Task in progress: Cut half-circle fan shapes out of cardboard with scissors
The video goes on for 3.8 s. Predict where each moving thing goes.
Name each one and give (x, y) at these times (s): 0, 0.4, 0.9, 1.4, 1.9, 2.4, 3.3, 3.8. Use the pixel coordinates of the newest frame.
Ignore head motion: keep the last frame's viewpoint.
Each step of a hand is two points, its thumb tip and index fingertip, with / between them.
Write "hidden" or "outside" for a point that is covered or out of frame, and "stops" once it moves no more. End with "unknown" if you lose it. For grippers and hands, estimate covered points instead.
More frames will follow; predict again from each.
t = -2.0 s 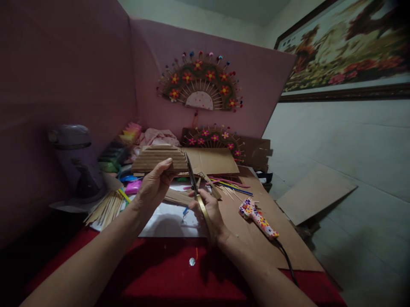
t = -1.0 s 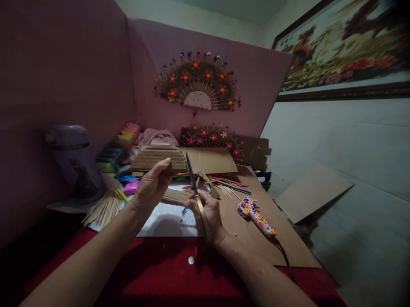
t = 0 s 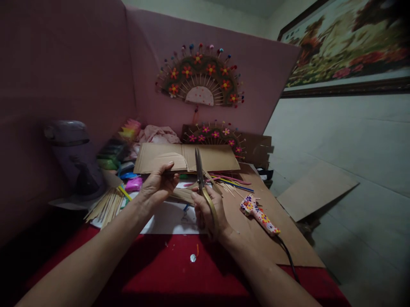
gold-handled scissors: (202, 187) (217, 182) (215, 183) (215, 184) (223, 184) stops
half-circle cardboard piece: (167, 163) (180, 172) (183, 176) (183, 177) (194, 174) (191, 172) (191, 177) (187, 175)
left hand: (174, 164)/(171, 163) (191, 177)/(190, 178) (198, 183)/(197, 187) (197, 182)/(197, 186) (181, 167)/(178, 167) (178, 169)/(172, 169) (176, 168)/(170, 170) (173, 169)/(166, 172)
right hand: (192, 192)/(193, 190) (203, 183)/(204, 180) (200, 190)/(202, 181) (200, 190)/(198, 183) (207, 186)/(211, 180) (207, 185)/(214, 178) (209, 186)/(213, 179) (206, 189)/(210, 179)

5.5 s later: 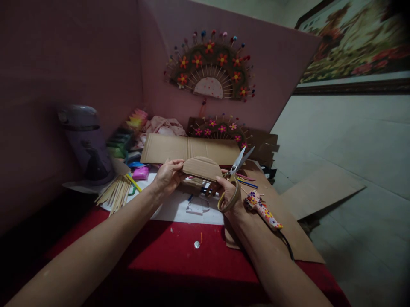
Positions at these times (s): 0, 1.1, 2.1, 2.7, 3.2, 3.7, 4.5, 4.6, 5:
gold-handled scissors: (231, 175) (236, 172) (241, 171) (223, 170) (215, 171) stops
half-circle cardboard piece: (202, 168) (206, 166) (203, 163) (194, 153) (190, 147) (187, 145) stops
left hand: (183, 165)/(184, 161) (190, 164)/(194, 164) (187, 163)/(187, 162) (178, 158)/(178, 157) (175, 150)/(177, 147) (171, 147)/(173, 145) stops
right hand: (217, 176)/(222, 170) (220, 173)/(225, 168) (224, 172)/(229, 166) (221, 171)/(211, 173) (208, 178)/(206, 175) (208, 179)/(206, 175) (206, 180)/(205, 178) stops

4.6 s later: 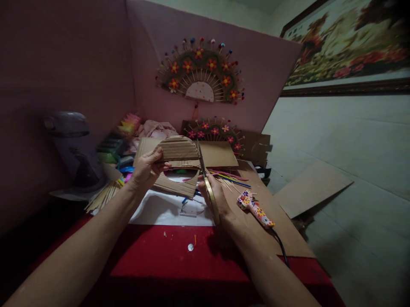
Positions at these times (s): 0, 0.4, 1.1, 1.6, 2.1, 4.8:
gold-handled scissors: (204, 175) (205, 175) (221, 173) (222, 173) (221, 172) (226, 175)
half-circle cardboard piece: (178, 149) (179, 150) (188, 163) (192, 168) (191, 169) (199, 171)
left hand: (163, 150)/(165, 151) (163, 150)/(165, 151) (174, 159)/(174, 162) (181, 166)/(180, 154) (183, 168)/(178, 157) unknown
right hand: (198, 181)/(198, 180) (199, 181)/(198, 181) (210, 172)/(211, 170) (209, 179)/(209, 169) (208, 175)/(207, 172) (215, 178)/(216, 173)

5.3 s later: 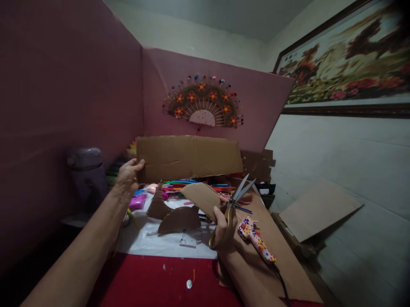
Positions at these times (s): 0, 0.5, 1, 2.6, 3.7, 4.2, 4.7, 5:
gold-handled scissors: (231, 204) (233, 205) (246, 204) hidden (192, 194) (184, 196) stops
half-circle cardboard piece: (202, 198) (204, 197) (221, 190) hidden (168, 210) (168, 211) stops
long rectangular cardboard sheet: (190, 157) (187, 133) (185, 137) (168, 179) stops
left hand: (147, 161)/(142, 161) (136, 160)/(131, 158) (157, 202)/(148, 187) (158, 222)/(158, 213) (167, 228)/(166, 222) (167, 229)/(167, 222) (166, 225)/(167, 219) (168, 222)/(166, 216)
right hand: (218, 207)/(220, 198) (220, 207)/(220, 201) (233, 202)/(235, 195) unknown

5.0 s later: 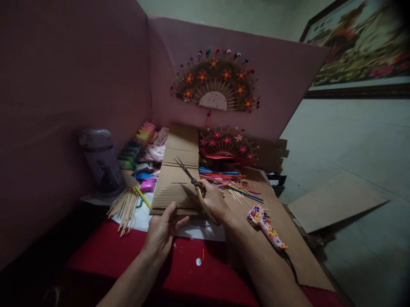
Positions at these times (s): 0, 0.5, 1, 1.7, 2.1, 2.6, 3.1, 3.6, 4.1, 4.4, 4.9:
gold-handled scissors: (194, 182) (210, 183) (204, 188) (204, 189) (214, 188) stops
left hand: (177, 204)/(175, 199) (173, 204)/(171, 200) (177, 204)/(174, 198) (176, 204)/(174, 198) (172, 204)/(170, 199) (164, 200)/(165, 193) (166, 202)/(166, 198) (164, 203)/(165, 199) (162, 203)/(164, 198) (169, 204)/(168, 196) (180, 199)/(175, 191)
right hand: (195, 196)/(193, 185) (198, 189)/(204, 186) (202, 197)/(202, 183) (201, 199)/(204, 184) (202, 191)/(205, 188) (203, 198)/(203, 190) stops

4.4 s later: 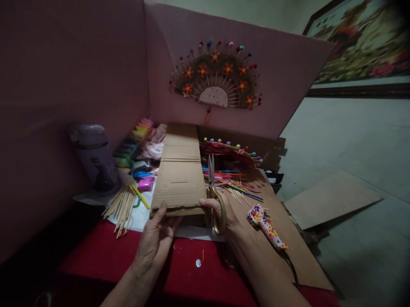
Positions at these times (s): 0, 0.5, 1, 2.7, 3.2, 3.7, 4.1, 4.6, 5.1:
gold-handled scissors: (212, 188) (212, 189) (211, 190) (202, 211) (201, 212) (194, 205) (191, 207) (187, 201) (187, 200)
half-circle cardboard piece: (178, 194) (179, 195) (177, 196) (158, 188) (159, 188) (154, 195) (148, 196) (143, 206) (145, 206)
long rectangular cardboard sheet: (181, 161) (181, 161) (180, 162) (168, 158) (168, 155) (167, 161) (165, 161) (165, 166) (169, 164)
left hand: (168, 204)/(166, 195) (179, 199)/(174, 191) (180, 199)/(175, 191) (159, 190)/(152, 180) (159, 189)/(152, 178) (155, 195)/(147, 185) (151, 197)/(142, 186) (145, 204)/(139, 193) (148, 202)/(139, 191)
right hand: (203, 199)/(202, 190) (203, 200)/(202, 189) (201, 200)/(202, 191) (201, 211)/(204, 227) (193, 220)/(197, 225) (193, 210)/(196, 221) (183, 218)/(194, 222) (183, 210)/(195, 214) (187, 210)/(196, 212)

